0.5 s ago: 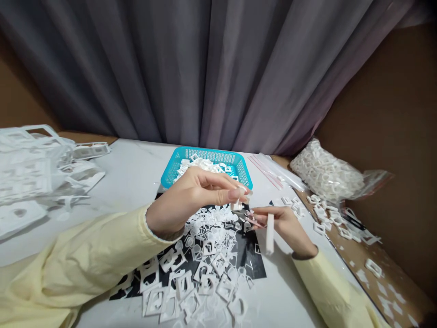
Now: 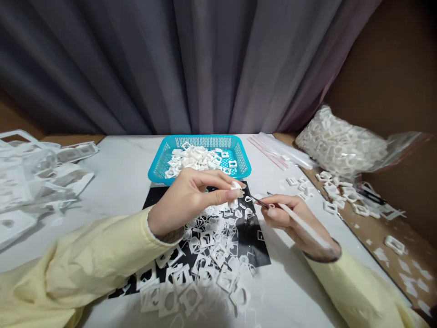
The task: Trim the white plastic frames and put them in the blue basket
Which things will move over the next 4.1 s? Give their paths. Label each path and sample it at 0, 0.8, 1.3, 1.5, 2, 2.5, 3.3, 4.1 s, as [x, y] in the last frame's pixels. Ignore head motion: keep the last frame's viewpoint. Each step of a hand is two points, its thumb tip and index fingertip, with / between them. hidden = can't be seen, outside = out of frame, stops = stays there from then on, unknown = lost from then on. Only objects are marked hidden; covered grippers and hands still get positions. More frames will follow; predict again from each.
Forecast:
white-handled craft knife: [300, 223] [299, 251] [304, 243] [302, 241] [299, 230] [267, 231] [251, 229] [202, 206]
pink thread snips: [265, 205] [265, 216] [273, 207] [275, 211] [283, 198] [256, 210] [241, 217] hidden
small white plastic frame: [235, 190] [245, 194] [243, 197] [245, 199] hidden hidden hidden hidden
pile of white plastic frames: [193, 276] [193, 276] [193, 276] [193, 276] [193, 276] [201, 270] [214, 261] [190, 234]
left hand: [242, 194]/[244, 201] [248, 202]/[255, 206] [248, 198]/[253, 201] [247, 199]/[252, 205] [216, 156]/[214, 153] unknown
right hand: [267, 212]/[256, 206] [263, 229]/[263, 214] [271, 219]/[274, 205] [273, 222]/[279, 206] [278, 207]/[286, 192] [254, 215]/[254, 207] [241, 219]/[243, 211] [186, 194]/[191, 184]

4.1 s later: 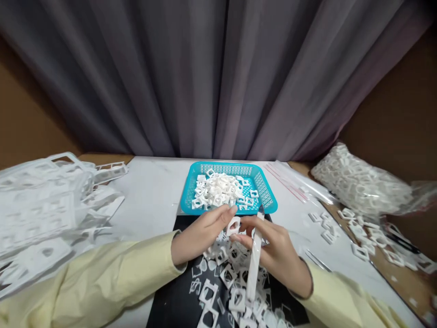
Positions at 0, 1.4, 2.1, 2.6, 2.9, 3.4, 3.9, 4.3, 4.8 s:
white-handled craft knife: [255, 257] [274, 262] [266, 247] [311, 222] [306, 222] [302, 238] [301, 252] [290, 269] [272, 270]
small white plastic frame: [234, 226] [245, 232] [240, 231] [243, 226] [245, 230] stops
left hand: [237, 208]/[230, 227] [250, 233]/[241, 236] [246, 221]/[251, 235] [248, 216]/[250, 228] [248, 218]/[249, 232] stops
right hand: [238, 241]/[239, 228] [245, 238]/[243, 236] [242, 233]/[250, 228] [278, 205]/[257, 205] [268, 214]/[272, 206] [263, 236]/[271, 242] [263, 237]/[270, 250] [263, 244]/[258, 247] [256, 234]/[258, 244]

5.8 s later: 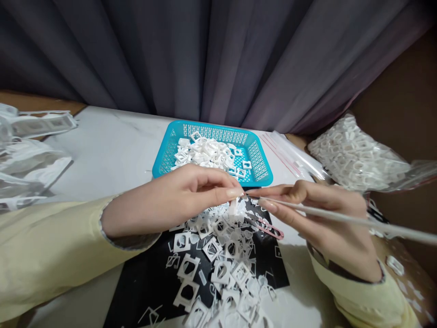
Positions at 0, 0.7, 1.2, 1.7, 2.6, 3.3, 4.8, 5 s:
white-handled craft knife: [335, 216] [290, 196] [296, 196] [333, 192] [258, 206] [291, 193] [328, 251] [324, 257]
small white plastic frame: [238, 206] [238, 218] [234, 199] hidden hidden hidden hidden hidden
small white plastic frame: hidden hidden hidden hidden [215, 208] [234, 180] [240, 204] [241, 204]
left hand: [243, 193]/[246, 208] [244, 206]/[248, 224] [238, 184]/[238, 194] [179, 204]/[198, 208] [207, 207]/[207, 214] [235, 192]/[228, 189] [241, 197]/[249, 213] [241, 198]/[248, 214]
right hand: [267, 209]/[288, 223] [252, 219]/[253, 228] [261, 221]/[261, 227] [292, 203]/[291, 211] [222, 211]/[217, 214] [248, 187]/[242, 182] [263, 220]/[264, 223] [263, 220]/[261, 222]

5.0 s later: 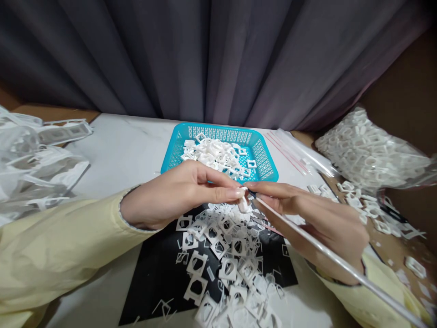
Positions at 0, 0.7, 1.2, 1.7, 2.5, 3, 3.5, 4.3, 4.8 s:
white-handled craft knife: [328, 252] [288, 263] [339, 244] [339, 231] [320, 183] [340, 230] [303, 270] [324, 248] [325, 228]
small white plastic frame: [244, 201] [241, 203] [243, 203] [243, 195] [250, 177] [246, 200] [242, 196] [240, 190] [242, 186]
left hand: [244, 195]/[251, 211] [242, 195]/[248, 211] [244, 199]/[253, 211] [243, 192]/[251, 201] [238, 195]/[244, 206] [240, 199]/[245, 192] [246, 195]/[245, 200] [243, 187]/[242, 194] [241, 181]/[243, 186]
right hand: [267, 217]/[264, 218] [268, 208]/[246, 209] [274, 211]/[278, 222] [271, 207]/[277, 217] [276, 181]/[287, 194] [263, 211]/[284, 231] [267, 230]/[252, 231] [260, 210]/[262, 218] [264, 202]/[276, 214]

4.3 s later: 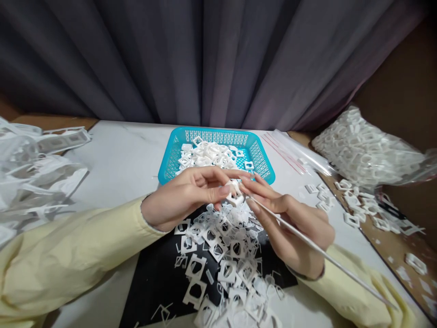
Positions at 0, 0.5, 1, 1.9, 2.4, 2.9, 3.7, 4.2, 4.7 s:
white-handled craft knife: [314, 246] [315, 227] [327, 244] [301, 259] [312, 247] [333, 244] [310, 268] [296, 268] [285, 268]
small white plastic frame: [234, 192] [236, 188] [241, 208] [240, 206] [246, 220] [244, 217] [240, 212] stops
left hand: [236, 190]/[236, 196] [236, 183]/[237, 188] [241, 208]/[243, 207] [243, 209]/[244, 209] [247, 223]/[252, 225] [240, 217]/[246, 216] [242, 218]/[249, 213] [242, 218]/[245, 215] [242, 216]/[245, 212]
right hand: [253, 212]/[255, 219] [257, 203]/[268, 215] [258, 221]/[261, 229] [263, 222]/[254, 233] [264, 204]/[263, 213] [266, 226]/[261, 230] [265, 234]/[248, 227] unknown

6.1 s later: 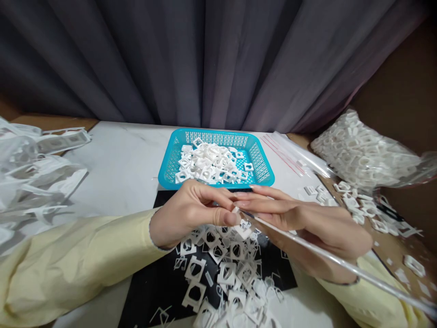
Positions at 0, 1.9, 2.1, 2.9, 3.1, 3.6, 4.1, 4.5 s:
white-handled craft knife: [328, 255] hidden [333, 224] [301, 242] [300, 223] [312, 216] [306, 255] [272, 289]
left hand: [245, 222]/[244, 220] [176, 231]/[193, 221] [192, 221]/[195, 224] [227, 217]/[221, 219] [226, 210]/[226, 215] [227, 206]/[228, 212] stops

